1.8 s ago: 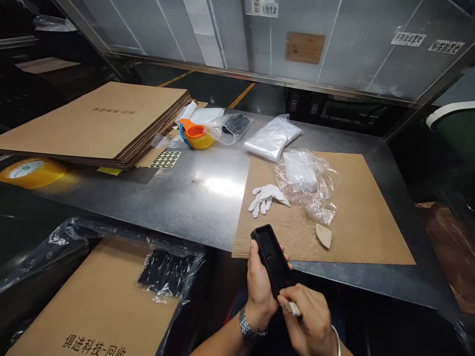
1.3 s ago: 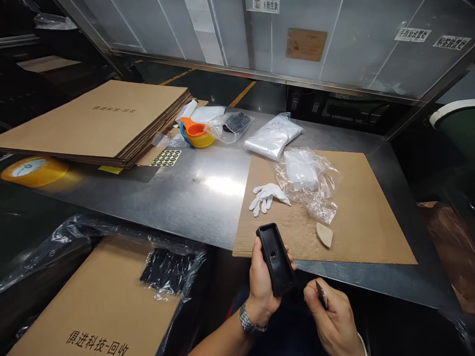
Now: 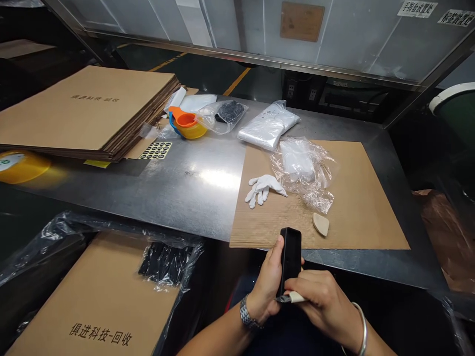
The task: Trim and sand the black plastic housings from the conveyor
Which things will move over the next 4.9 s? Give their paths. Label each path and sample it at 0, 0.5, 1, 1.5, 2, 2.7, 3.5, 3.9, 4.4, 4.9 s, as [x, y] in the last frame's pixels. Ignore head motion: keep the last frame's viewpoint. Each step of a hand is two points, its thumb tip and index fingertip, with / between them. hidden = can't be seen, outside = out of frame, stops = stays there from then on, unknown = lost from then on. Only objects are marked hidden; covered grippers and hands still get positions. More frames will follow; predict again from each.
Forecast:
black plastic housing: [290, 263] [288, 266] [269, 252] [269, 255] [269, 255] [273, 254] [274, 252] [279, 252] [294, 271] [300, 280]
cream-handled utility knife: [294, 298] [307, 285] [308, 291] [306, 294] [306, 293] [308, 290] [305, 318] [352, 232] [357, 247] [357, 247]
left hand: [284, 235]/[299, 257] [280, 236]/[298, 258] [254, 230]/[281, 237] [251, 234]/[279, 236] [253, 238]/[279, 240] [260, 230]/[284, 239] [253, 235]/[279, 232] [269, 228]/[290, 241] [290, 241]/[304, 262] [298, 249]/[308, 266]
right hand: [289, 293]/[286, 304] [296, 280]/[291, 287] [317, 299]/[304, 287] [313, 301]/[303, 280] [313, 300]/[304, 279] [315, 293]/[314, 306] [298, 296]/[294, 332] [350, 234]/[345, 228] [294, 301]/[290, 295] [293, 294]/[300, 303]

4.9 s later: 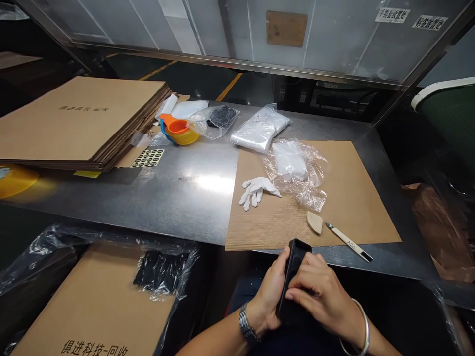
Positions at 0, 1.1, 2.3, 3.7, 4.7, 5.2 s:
black plastic housing: [292, 277] [296, 299] [286, 281] [288, 278] [287, 220] [288, 225]
left hand: [290, 247]/[301, 263] [291, 260]/[316, 306] [280, 248]/[304, 276] [282, 246]/[306, 277] [284, 209]/[280, 198] [289, 187]/[291, 180]
right hand: [285, 291]/[293, 300] [305, 253]/[298, 253] [312, 272]/[301, 266] [312, 261]/[304, 259] [300, 186]/[301, 181] [306, 177]/[307, 180]

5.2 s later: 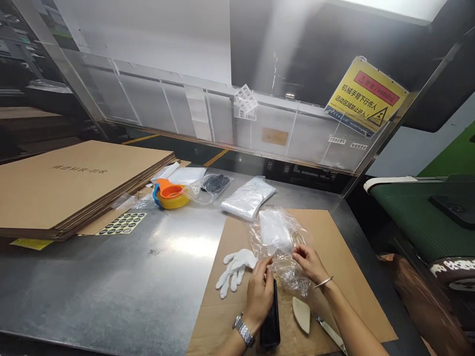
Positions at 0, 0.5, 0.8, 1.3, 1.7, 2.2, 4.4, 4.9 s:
black plastic housing: [270, 316] [270, 316] [270, 316] [279, 351] outside [265, 353] outside hidden
black plastic housing: [453, 211] [453, 211] [453, 211] [453, 211] [453, 211] [453, 211] [453, 211] [440, 210]
small clear plastic bag: [285, 263] [279, 289] [267, 297] [249, 320] [250, 310] [260, 350] outside hidden
left hand: [273, 269]/[276, 259] [274, 286]/[273, 301] [257, 295]/[264, 288] [239, 320]/[246, 312] [248, 343]/[258, 333] outside unknown
right hand: [290, 253]/[291, 255] [282, 284]/[287, 287] [272, 299]/[271, 296] outside outside outside/[282, 335] outside [440, 208]/[445, 201]

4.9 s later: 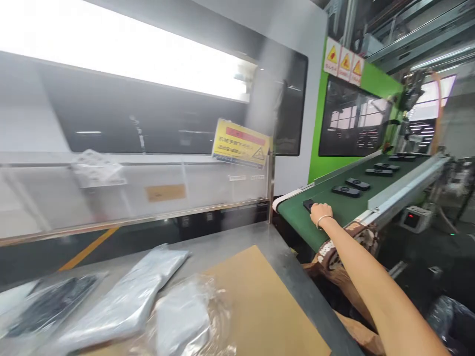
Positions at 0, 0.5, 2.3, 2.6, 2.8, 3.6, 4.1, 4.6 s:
black plastic housing: [311, 207] outside hidden outside hidden hidden outside outside
right hand: [306, 207]/[307, 201] outside unknown

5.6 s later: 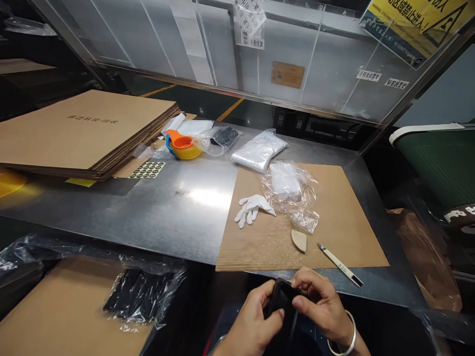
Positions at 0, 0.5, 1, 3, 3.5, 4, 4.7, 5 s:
black plastic housing: [280, 311] [279, 310] [265, 285] [247, 268] [228, 271] [225, 277] [240, 268] [249, 268]
cream-handled utility knife: [340, 265] [340, 265] [329, 252] [269, 326] [265, 317] [261, 319] [278, 295] [286, 295]
left hand: [291, 311]/[292, 305] [282, 280]/[297, 291] [261, 256]/[279, 270] [227, 253]/[255, 251] [206, 270]/[215, 246] [202, 279]/[209, 252] [219, 258]/[245, 250] [236, 249]/[258, 251]
right hand: [295, 303]/[294, 294] [295, 287]/[304, 294] [330, 254]/[331, 256] [263, 317]/[266, 350] [277, 320]/[267, 303] [276, 320]/[266, 305] [293, 306]/[282, 287] [296, 307]/[286, 287]

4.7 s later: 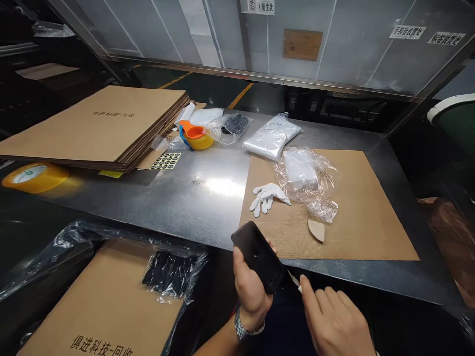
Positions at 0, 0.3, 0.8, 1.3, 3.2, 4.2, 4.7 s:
black plastic housing: [258, 257] [268, 258] [268, 261] [269, 262] [275, 261] [287, 263] [298, 278]
cream-handled utility knife: [300, 288] [309, 289] [306, 300] [306, 301] [312, 330] [325, 304] [305, 302]
left hand: [237, 246]/[262, 239] [254, 238]/[276, 241] [251, 241]/[278, 244] [249, 244]/[276, 243] [259, 239]/[285, 244] [279, 241]/[297, 253] [293, 251]/[304, 270]
right hand: [315, 298]/[302, 278] [319, 300]/[307, 278] [312, 307]/[306, 281] [313, 307]/[306, 282] [304, 306]/[300, 336] [307, 294]/[306, 301] [288, 301]/[309, 312]

